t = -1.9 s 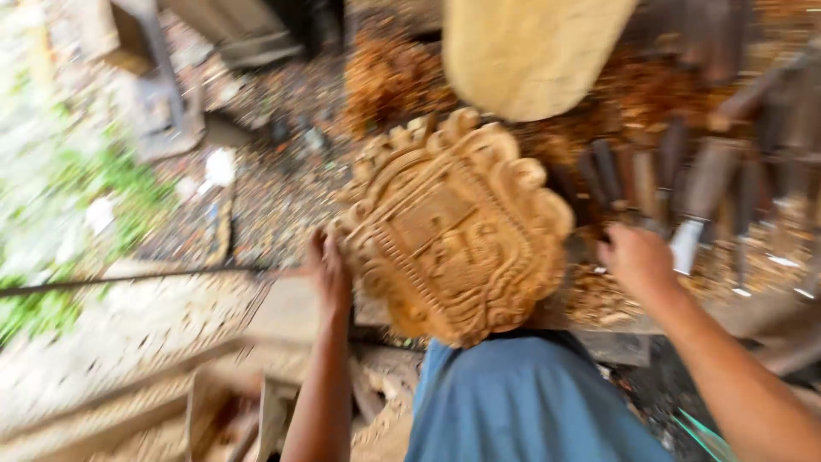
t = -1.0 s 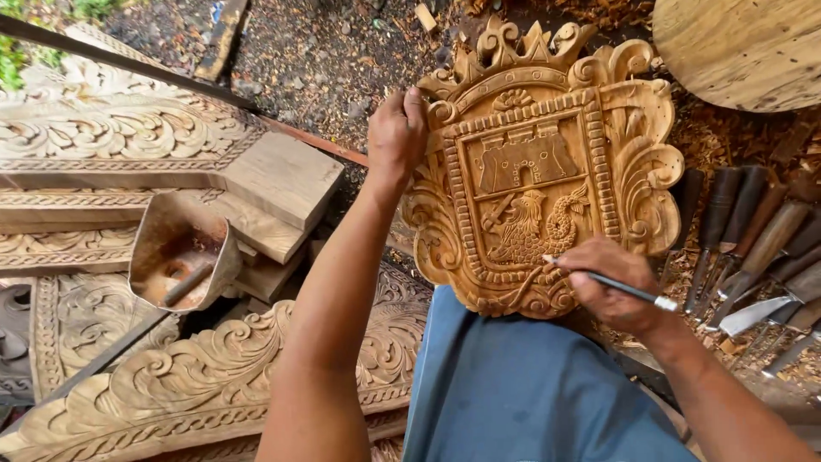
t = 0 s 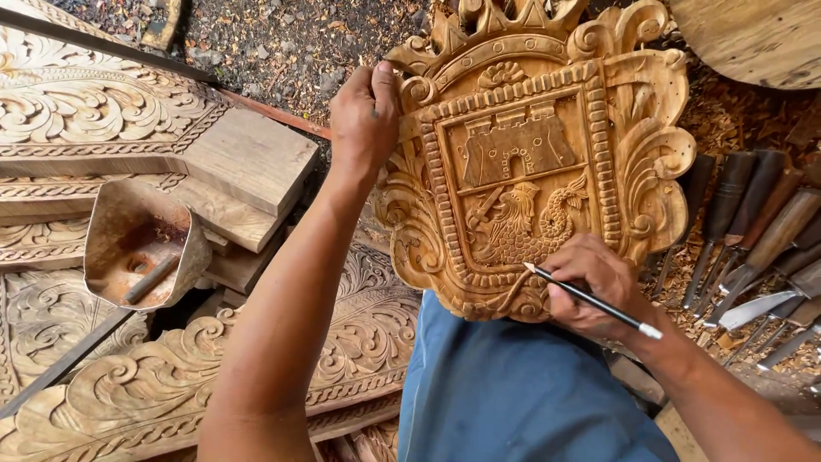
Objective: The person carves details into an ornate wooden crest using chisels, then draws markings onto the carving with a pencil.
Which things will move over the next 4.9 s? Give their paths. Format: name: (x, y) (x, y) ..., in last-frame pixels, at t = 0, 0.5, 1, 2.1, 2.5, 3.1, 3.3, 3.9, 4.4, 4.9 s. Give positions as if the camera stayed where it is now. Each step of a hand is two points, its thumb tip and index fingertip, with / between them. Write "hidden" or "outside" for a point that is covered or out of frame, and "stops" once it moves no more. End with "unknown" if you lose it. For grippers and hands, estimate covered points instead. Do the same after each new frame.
black pencil with white end: (593, 300) (592, 296) (594, 297) (591, 294) (592, 294) (581, 294) (583, 294) (586, 292) (591, 288) (579, 288)
right hand: (555, 281)/(559, 273) (554, 274)/(562, 275) (553, 277)/(561, 279) (551, 273)/(554, 275) (551, 274)/(555, 276) (538, 278)/(545, 276) stops

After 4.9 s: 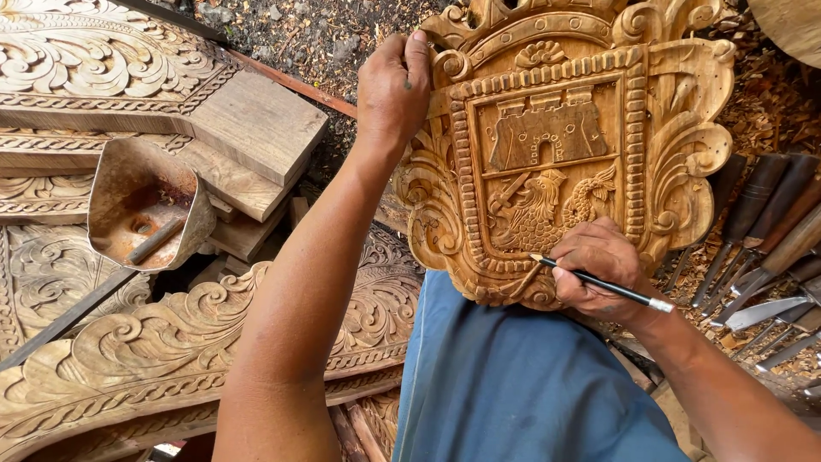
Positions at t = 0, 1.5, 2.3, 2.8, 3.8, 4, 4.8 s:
black pencil with white end: (602, 282) (596, 282) (681, 242) (596, 263) (593, 262) (593, 264) (584, 265)
right hand: (559, 265)/(565, 267) (555, 266)/(560, 267) (625, 232)/(630, 216) (552, 256)/(553, 254) (555, 257)/(555, 260) (553, 260)/(554, 262) (545, 259)/(547, 262)

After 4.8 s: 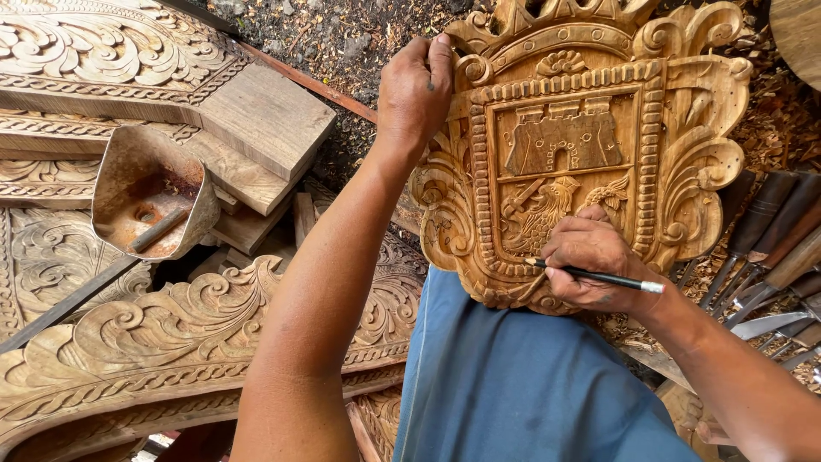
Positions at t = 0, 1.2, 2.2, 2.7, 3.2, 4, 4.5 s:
black pencil with white end: (594, 275) (591, 274) (585, 270) (593, 271) (582, 271) (574, 272) (575, 273)
right hand: (555, 267)/(557, 269) (546, 267)/(548, 271) (545, 263)/(546, 265) (555, 265)/(555, 267) (540, 265)/(545, 267) (535, 265)/(533, 263) (533, 271)/(536, 269)

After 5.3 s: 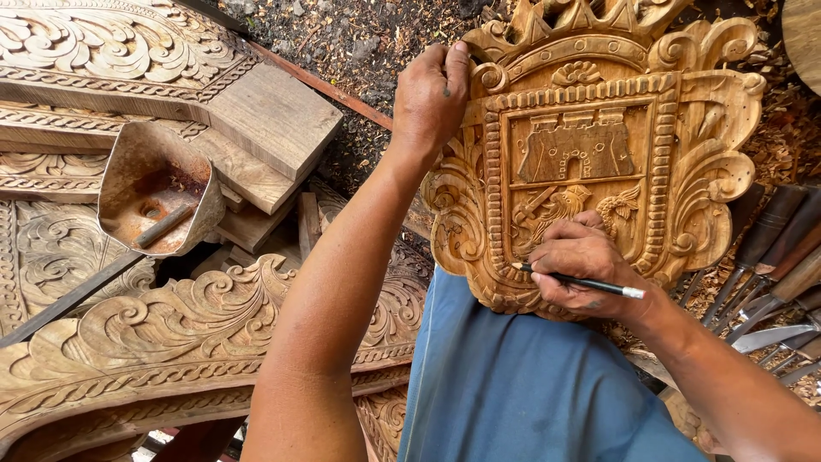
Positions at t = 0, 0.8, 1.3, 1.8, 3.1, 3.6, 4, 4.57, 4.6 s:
ornate carved wooden crest: (581, 168) (590, 172) (605, 180) (604, 183) stops
black pencil with white end: (579, 280) (579, 308) (575, 312) (577, 317) (580, 312) (578, 313) (585, 311) (575, 305) (575, 306)
left hand: (460, 45)/(460, 80) (470, 50)/(470, 84) (485, 60)/(487, 80) (485, 62)/(487, 78) (485, 65)/(487, 78) (485, 64)/(485, 81) stops
right hand: (539, 275)/(539, 272) (542, 277)/(552, 277) (548, 278)/(558, 279) (543, 284)/(555, 285) (549, 277)/(561, 279) (545, 279)/(559, 280) (555, 274)/(566, 278) (548, 270)/(560, 273) (548, 270)/(560, 272)

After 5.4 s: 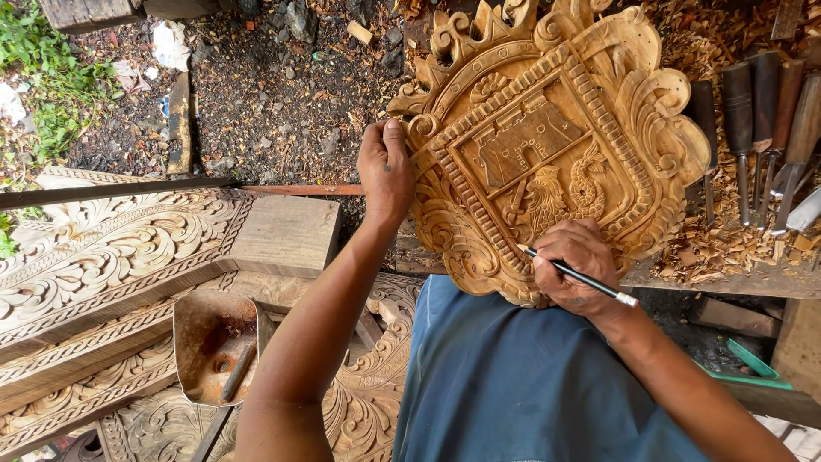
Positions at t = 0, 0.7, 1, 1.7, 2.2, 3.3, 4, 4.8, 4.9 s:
black pencil with white end: (577, 275) (583, 278) (580, 279) (688, 268) (765, 277) (590, 245) (575, 257) (579, 252) (578, 251)
left hand: (393, 125)/(403, 134) (392, 125)/(402, 133) (392, 125)/(402, 133) (389, 127)/(396, 126) (455, 248)/(483, 210) (404, 75)/(410, 104) (408, 77)/(415, 104) stops
right hand: (531, 265)/(547, 259) (539, 262)/(550, 261) (538, 264)/(548, 262) (637, 238)/(644, 237) (732, 249)/(731, 240) (551, 234)/(557, 228) (536, 252)/(540, 246) (544, 244)/(544, 241) (542, 243)/(544, 239)

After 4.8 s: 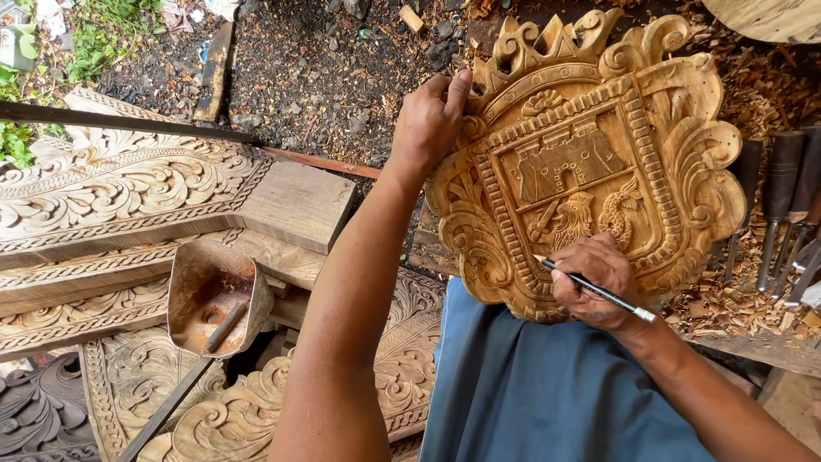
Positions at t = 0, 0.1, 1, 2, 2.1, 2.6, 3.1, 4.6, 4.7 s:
black pencil with white end: (594, 287) (594, 286) (589, 286) (598, 284) (594, 284) (593, 284) (583, 281) stops
right hand: (560, 271)/(561, 268) (559, 269)/(563, 266) (555, 270)/(557, 267) (559, 267)/(565, 265) (558, 268)/(563, 265) (557, 264)/(560, 262) (548, 266)/(550, 262) (548, 256)/(553, 253) (547, 255)/(554, 251)

